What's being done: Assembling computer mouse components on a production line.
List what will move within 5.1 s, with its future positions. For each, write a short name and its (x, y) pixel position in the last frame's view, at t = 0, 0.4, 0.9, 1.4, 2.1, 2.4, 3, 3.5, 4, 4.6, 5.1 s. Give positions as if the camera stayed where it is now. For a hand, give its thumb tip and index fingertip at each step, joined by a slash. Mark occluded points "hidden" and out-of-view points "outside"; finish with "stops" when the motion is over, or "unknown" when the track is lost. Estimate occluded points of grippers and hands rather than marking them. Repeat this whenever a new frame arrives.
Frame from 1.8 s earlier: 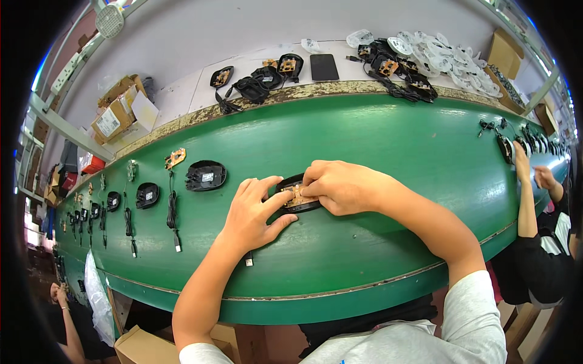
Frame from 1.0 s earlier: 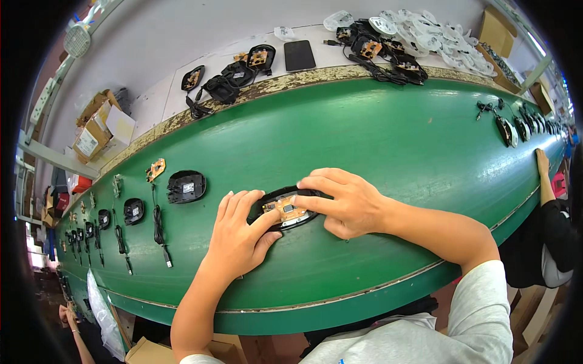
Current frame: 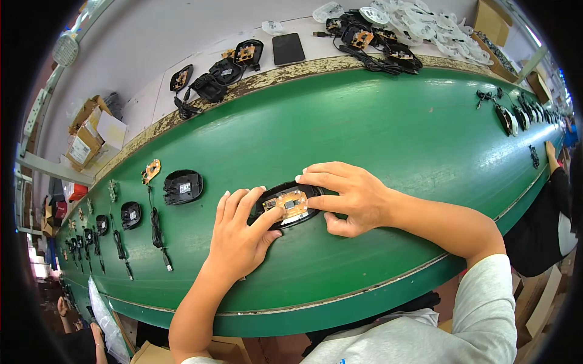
black wired mouse base with circuit board: (286, 206) (292, 204) (299, 201) (300, 198) (310, 198) (322, 194) (453, 121) (461, 134) (471, 136) stops
tan and green circuit board: (150, 171) (150, 171) (150, 171) (150, 171) (150, 171) (150, 171) (150, 171) (150, 171) (150, 171) (162, 186) (169, 204)
bundled black USB cable: (156, 227) (156, 227) (156, 227) (156, 227) (156, 227) (156, 227) (156, 227) (156, 227) (156, 227) (185, 253) (177, 258)
left hand: (277, 230)/(280, 211) (280, 226)/(285, 206) (290, 224)/(295, 201) (290, 226)/(296, 200) (291, 230)/(296, 199) (251, 234)/(250, 207) (225, 238)/(219, 214) (158, 215)/(148, 200) (154, 227)/(145, 212) (156, 228)/(149, 226) (138, 223)/(138, 222)
right hand: (330, 210)/(311, 201) (334, 209)/(314, 197) (338, 209)/(313, 191) (340, 211)/(314, 192) (345, 214)/(324, 195) (353, 211)/(340, 192) (461, 139)/(469, 132) (465, 167)/(474, 139) (317, 197)/(289, 180) (164, 198)/(154, 190) (170, 217)/(162, 211)

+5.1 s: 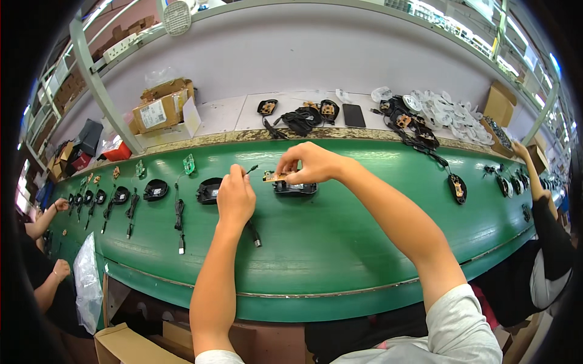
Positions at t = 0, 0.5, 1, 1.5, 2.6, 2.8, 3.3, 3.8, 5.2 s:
black mouse bottom shell: (295, 187) (295, 187) (295, 187) (295, 187) (295, 187) (295, 187) (295, 187) (295, 187) (334, 187)
tan and green circuit board: (277, 177) (311, 162) (304, 175) (320, 159) (320, 166) (321, 166) (326, 168) (327, 167) (334, 181)
bundled black USB cable: (251, 225) (263, 193) (268, 192) (277, 192) (284, 199) (294, 192) (319, 173) hidden (300, 183)
left hand: (246, 179)/(244, 178) (275, 180)/(276, 175) (280, 176)/(279, 176) (287, 169)/(289, 166) (296, 178)/(297, 177) (298, 179)/(298, 178) (304, 178)/(308, 172) (309, 186)/(317, 168) (330, 199)/(327, 183)
right hand: (292, 178)/(283, 174) (326, 165)/(314, 159) (321, 183)/(314, 173) (331, 169)/(327, 156) (339, 171)/(334, 156) (340, 172)/(336, 157) (344, 173)/(340, 159) (347, 173)/(341, 157) (354, 185)/(348, 176)

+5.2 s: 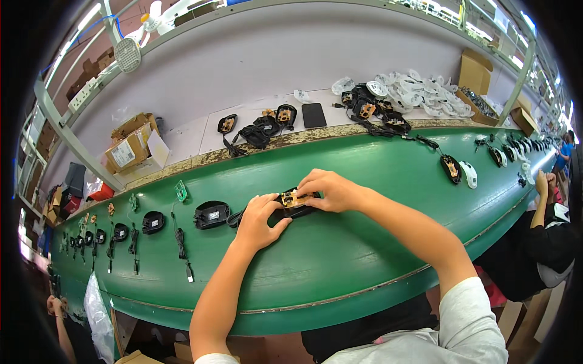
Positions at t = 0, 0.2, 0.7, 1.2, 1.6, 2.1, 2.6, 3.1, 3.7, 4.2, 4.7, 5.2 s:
black mouse bottom shell: (293, 206) (295, 206) (300, 207) (302, 210) (321, 231) (315, 237) (318, 236) (312, 234) (380, 190) (419, 172) (427, 179) (427, 179)
tan and green circuit board: (292, 198) (292, 201) (296, 206) (301, 211) (320, 232) (311, 239) (316, 238) (310, 235) (375, 190) (416, 172) (427, 177) (427, 177)
bundled black USB cable: (235, 220) (235, 220) (235, 220) (235, 220) (235, 220) (235, 220) (235, 220) (235, 220) (365, 184) (395, 156) stops
left hand: (286, 220)/(279, 206) (287, 221)/(278, 202) (288, 223)/(280, 202) (299, 227)/(299, 211) (314, 244)/(317, 230) (320, 237)/(324, 223) (320, 233)/(326, 217) (322, 235)/(330, 217) (360, 221)/(369, 201) (341, 218)/(351, 199) (296, 231)/(288, 239) (296, 237)/(285, 248)
right hand: (309, 203)/(300, 195) (307, 203)/(296, 199) (312, 209)/(304, 211) (321, 212)/(310, 215) (355, 227)/(339, 224) (355, 229)/(341, 215) (358, 225)/(348, 214) (352, 226)/(341, 210) (415, 195)/(418, 189) (428, 173)/(431, 164) (367, 233)/(370, 236) (360, 290)/(374, 288)

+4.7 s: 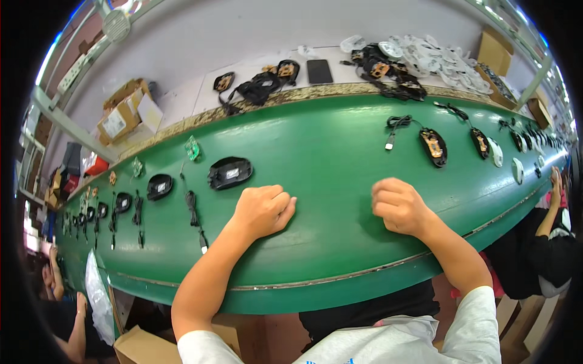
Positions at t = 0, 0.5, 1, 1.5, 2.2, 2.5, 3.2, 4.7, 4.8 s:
left hand: (288, 198)/(278, 207) (287, 205)/(274, 218) (299, 185)/(287, 200) (315, 169)/(304, 177) (305, 224)/(299, 234) (311, 241)/(307, 251) (334, 253)/(331, 261) (322, 230)/(320, 239) (324, 215)/(322, 224)
right hand: (377, 205)/(379, 208) (363, 278)/(380, 279) (408, 271)/(422, 270) (440, 242)/(449, 238) (423, 270)/(426, 264) (428, 266)/(429, 260) (465, 233)/(462, 224) (490, 191)/(487, 179) (496, 190)/(494, 178)

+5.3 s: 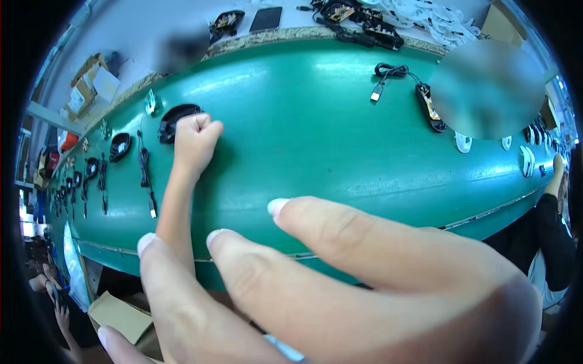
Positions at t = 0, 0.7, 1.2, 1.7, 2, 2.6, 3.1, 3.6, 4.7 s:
left hand: (216, 126)/(202, 140) (237, 98)/(220, 108) (232, 97)/(212, 107) (231, 106)/(208, 116) (234, 111)/(213, 120) (249, 104)/(228, 111) (265, 99)/(242, 107) (275, 99)/(253, 106) (313, 126)/(303, 118)
right hand: (488, 171)/(487, 142) (223, 62)/(139, 16) unknown

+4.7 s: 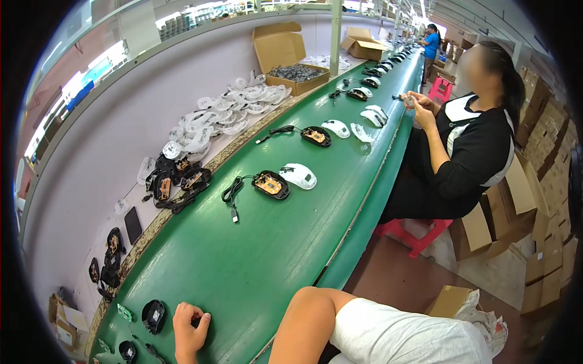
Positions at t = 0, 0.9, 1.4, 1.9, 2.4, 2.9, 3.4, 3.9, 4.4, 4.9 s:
left hand: (206, 318)/(200, 319) (209, 316)/(205, 315) (211, 316)/(207, 312) (211, 316)/(209, 310) (212, 315)/(210, 308) (213, 315)/(211, 306) (214, 317)/(213, 308) (215, 317)/(214, 310) (223, 314)/(222, 307) (214, 323)/(213, 317)

